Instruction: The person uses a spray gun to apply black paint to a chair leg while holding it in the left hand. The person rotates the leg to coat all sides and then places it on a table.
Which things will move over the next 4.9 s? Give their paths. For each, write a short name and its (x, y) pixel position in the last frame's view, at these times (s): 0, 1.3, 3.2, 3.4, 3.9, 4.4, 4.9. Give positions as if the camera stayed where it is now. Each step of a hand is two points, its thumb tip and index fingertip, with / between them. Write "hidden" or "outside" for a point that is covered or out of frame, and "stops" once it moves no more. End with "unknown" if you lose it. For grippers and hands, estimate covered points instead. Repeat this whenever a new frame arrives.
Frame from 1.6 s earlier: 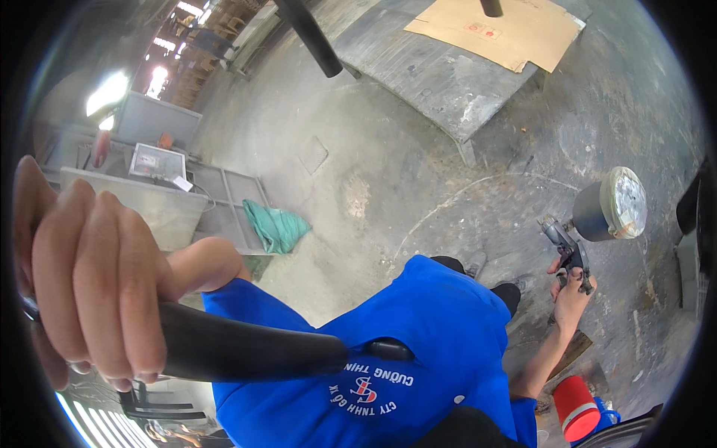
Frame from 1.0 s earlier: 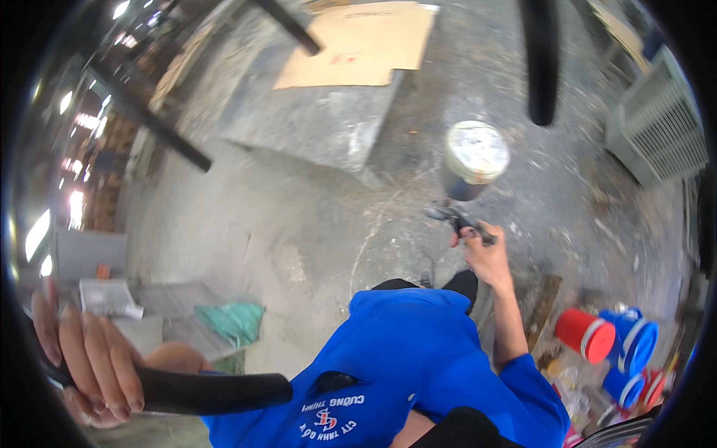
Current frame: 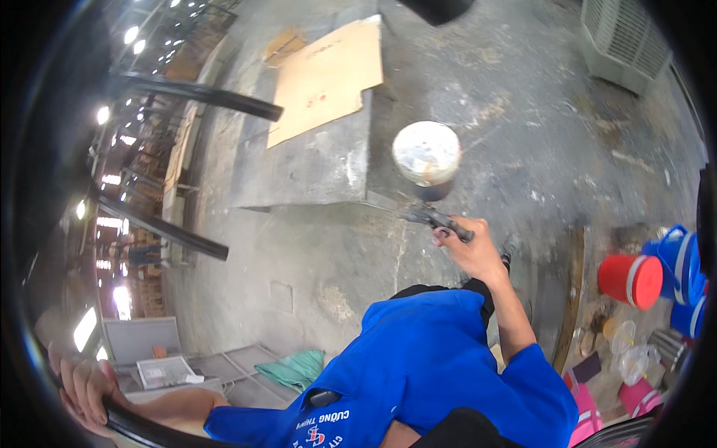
black chair: (78, 196) (180, 361) (157, 317) hidden hidden hidden hidden
spray gun with paint cup: (428, 196) (437, 195) (541, 189) (565, 228) (611, 320) (627, 325) (592, 364)
air hose with metal coupler: hidden (499, 281) hidden (579, 322) (530, 407) (531, 361) (506, 318)
right hand: (444, 236)/(436, 231) (466, 208)/(460, 216) (529, 238)/(527, 233) (532, 266)/(531, 253) (563, 319)/(573, 310) (594, 310)/(578, 309) (558, 368)/(571, 356)

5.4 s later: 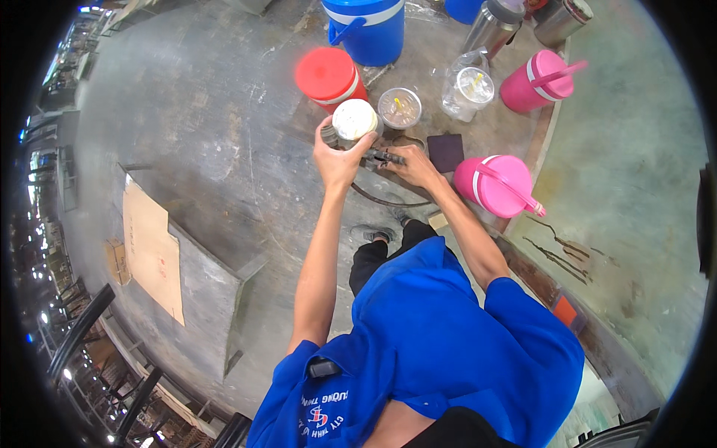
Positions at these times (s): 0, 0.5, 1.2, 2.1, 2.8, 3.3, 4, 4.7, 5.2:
air hose with metal coupler: (330, 137) (336, 129) (381, 152) (210, 277) hidden hidden hidden hidden hidden
left hand: (373, 134)/(336, 116) (369, 126)/(343, 114) (361, 190)/(366, 193) outside/(251, 447) outside outside unknown
right hand: (383, 166)/(382, 152) (379, 162)/(381, 149) (393, 164)/(395, 141) (220, 289)/(226, 276) unknown

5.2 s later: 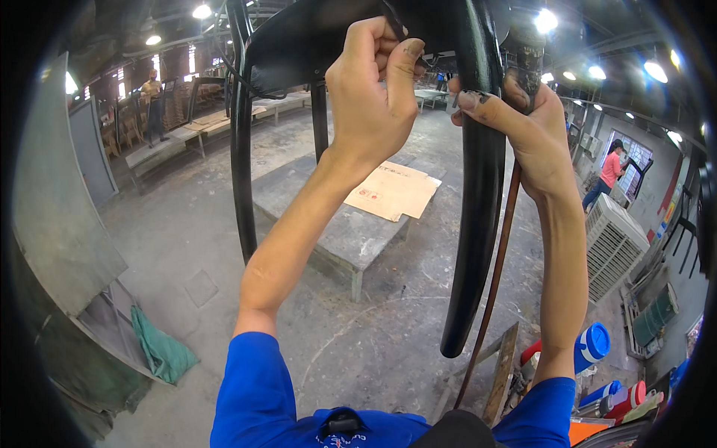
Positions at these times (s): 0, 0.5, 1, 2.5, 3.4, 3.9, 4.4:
black chair: (364, 45) (360, 51) (524, 160) stops
spray gun with paint cup: (531, 370) (531, 370) (531, 370) (531, 370) (520, 380) (523, 310) (487, 243)
air hose with metal coupler: (527, 67) (516, 75) (505, 217) (581, 386) (593, 378) (538, 358) (470, 317)
left hand: (413, 43)/(403, 38) (387, 45)/(376, 25) (273, 260)/(262, 245) (510, 395)/(511, 385) (516, 408)/(511, 405) (512, 328)/(505, 333) (486, 261)/(483, 268)
right hand: (467, 101)/(467, 85) (451, 107)/(455, 94) (482, 244)/(498, 230) (556, 367)/(561, 374) (574, 367)/(568, 382) (529, 354)/(528, 358) (468, 318)/(465, 325)

